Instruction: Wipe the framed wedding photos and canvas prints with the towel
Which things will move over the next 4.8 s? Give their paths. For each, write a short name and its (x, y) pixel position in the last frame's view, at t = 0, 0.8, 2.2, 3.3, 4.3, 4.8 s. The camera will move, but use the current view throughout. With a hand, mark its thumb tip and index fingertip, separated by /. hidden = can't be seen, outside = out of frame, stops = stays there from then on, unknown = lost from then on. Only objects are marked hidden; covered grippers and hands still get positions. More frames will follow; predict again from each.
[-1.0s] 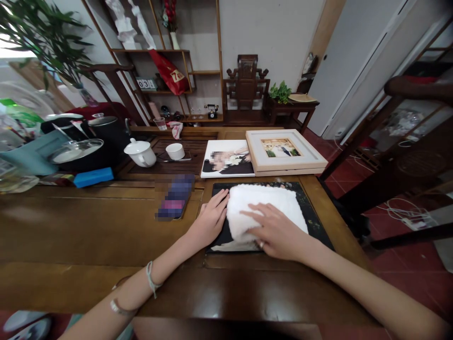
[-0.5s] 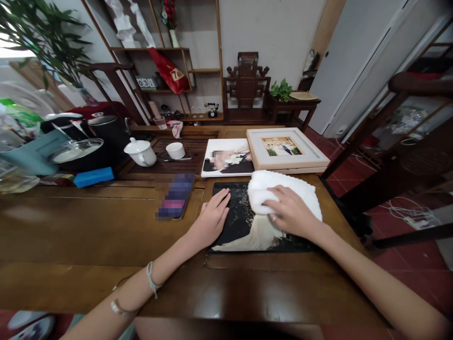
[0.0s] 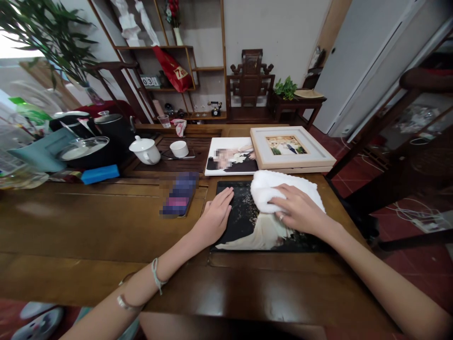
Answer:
white fluffy towel: (285, 195) (283, 194) (271, 216) (289, 193) (288, 189) (286, 231)
right hand: (280, 212)/(268, 207) (276, 215)/(260, 206) (271, 245)/(249, 239) (290, 209)/(274, 205) (292, 203)/(278, 200) (300, 262)/(289, 266)

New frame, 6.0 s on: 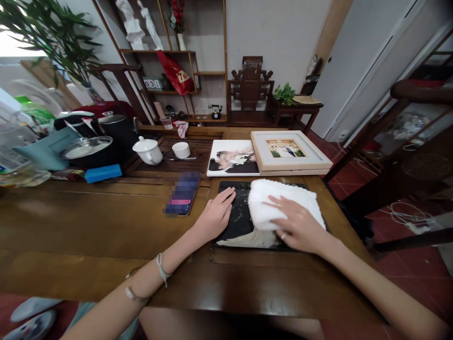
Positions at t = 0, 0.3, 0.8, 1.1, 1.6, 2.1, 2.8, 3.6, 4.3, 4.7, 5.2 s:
white fluffy towel: (285, 207) (262, 242) (272, 221) (272, 217) (241, 186) (298, 195) (293, 192) (297, 192) (305, 195) (270, 222) (305, 216)
right hand: (281, 227)/(267, 224) (237, 275)/(236, 266) (254, 253)/(243, 239) (267, 234)/(248, 228) (235, 182)/(218, 179) (292, 198)/(280, 190) (286, 204)/(272, 197) (288, 207)/(275, 198) (301, 210)/(286, 201) (272, 248)/(257, 245) (283, 219)/(274, 207)

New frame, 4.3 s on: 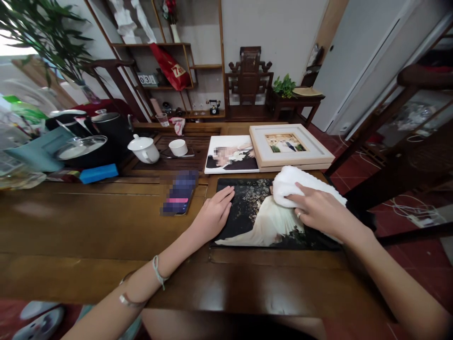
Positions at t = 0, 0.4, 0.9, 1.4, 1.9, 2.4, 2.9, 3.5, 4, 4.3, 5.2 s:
white fluffy towel: (306, 192) (269, 221) (306, 214) (309, 200) (272, 214) (278, 213) (292, 190) (283, 202) (257, 250) (306, 228) (295, 190)
right hand: (301, 208)/(286, 198) (271, 248)/(256, 245) (283, 217)/(273, 205) (292, 200)/(281, 189) (273, 241)/(255, 236) (282, 239)/(267, 240) (292, 205)/(279, 201) (278, 225)/(263, 221) (236, 289)/(233, 280) (301, 253)/(292, 255) (296, 201)/(283, 199)

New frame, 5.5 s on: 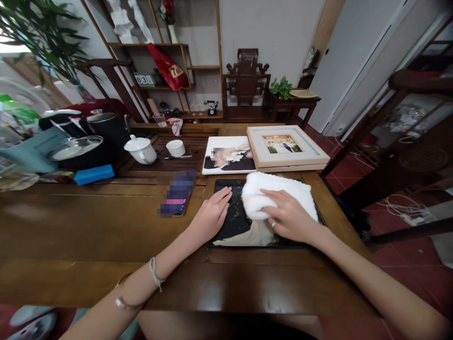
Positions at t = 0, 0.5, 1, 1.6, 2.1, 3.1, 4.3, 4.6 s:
white fluffy towel: (279, 197) (295, 188) (243, 185) (291, 191) (282, 235) (284, 210) (278, 203) (265, 218)
right hand: (273, 217)/(260, 213) (291, 200)/(277, 196) (232, 185)/(220, 184) (282, 192)/(268, 185) (296, 266)/(279, 272) (295, 234)/(281, 233) (280, 226)/(264, 223) (268, 244)/(253, 243)

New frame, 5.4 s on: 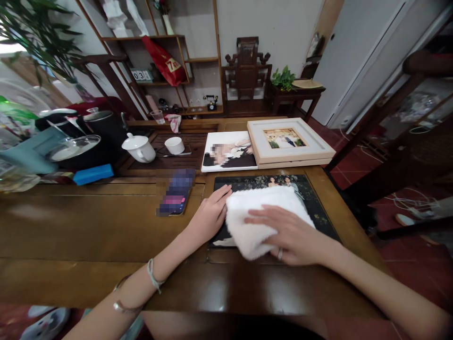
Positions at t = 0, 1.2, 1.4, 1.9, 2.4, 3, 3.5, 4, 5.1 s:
white fluffy towel: (267, 218) (298, 214) (270, 228) (301, 206) (302, 194) (293, 210) (258, 242) (287, 188) (271, 216)
right hand: (271, 246)/(256, 246) (284, 234)/(272, 224) (266, 262)/(258, 259) (290, 222)/(278, 214) (295, 206)/(283, 199) (280, 224)/(268, 215) (232, 276)/(232, 266) (290, 203)/(275, 198) (281, 239)/(266, 236)

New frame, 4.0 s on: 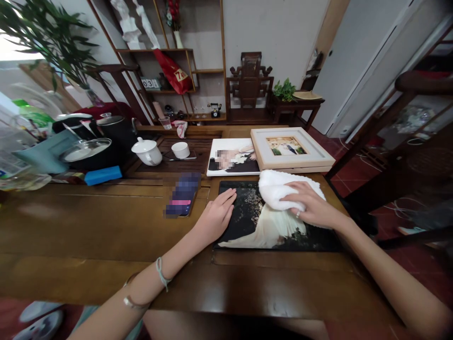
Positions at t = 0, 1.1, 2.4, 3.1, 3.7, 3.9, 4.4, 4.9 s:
white fluffy towel: (290, 193) (274, 219) (269, 207) (243, 186) (282, 193) (274, 221) (279, 188) (274, 221)
right hand: (292, 207)/(278, 202) (284, 241)/(270, 237) (270, 225)/(252, 224) (238, 183)/(220, 180) (274, 202)/(255, 193) (284, 248)/(249, 248) (275, 203)/(256, 195) (272, 242)/(247, 238)

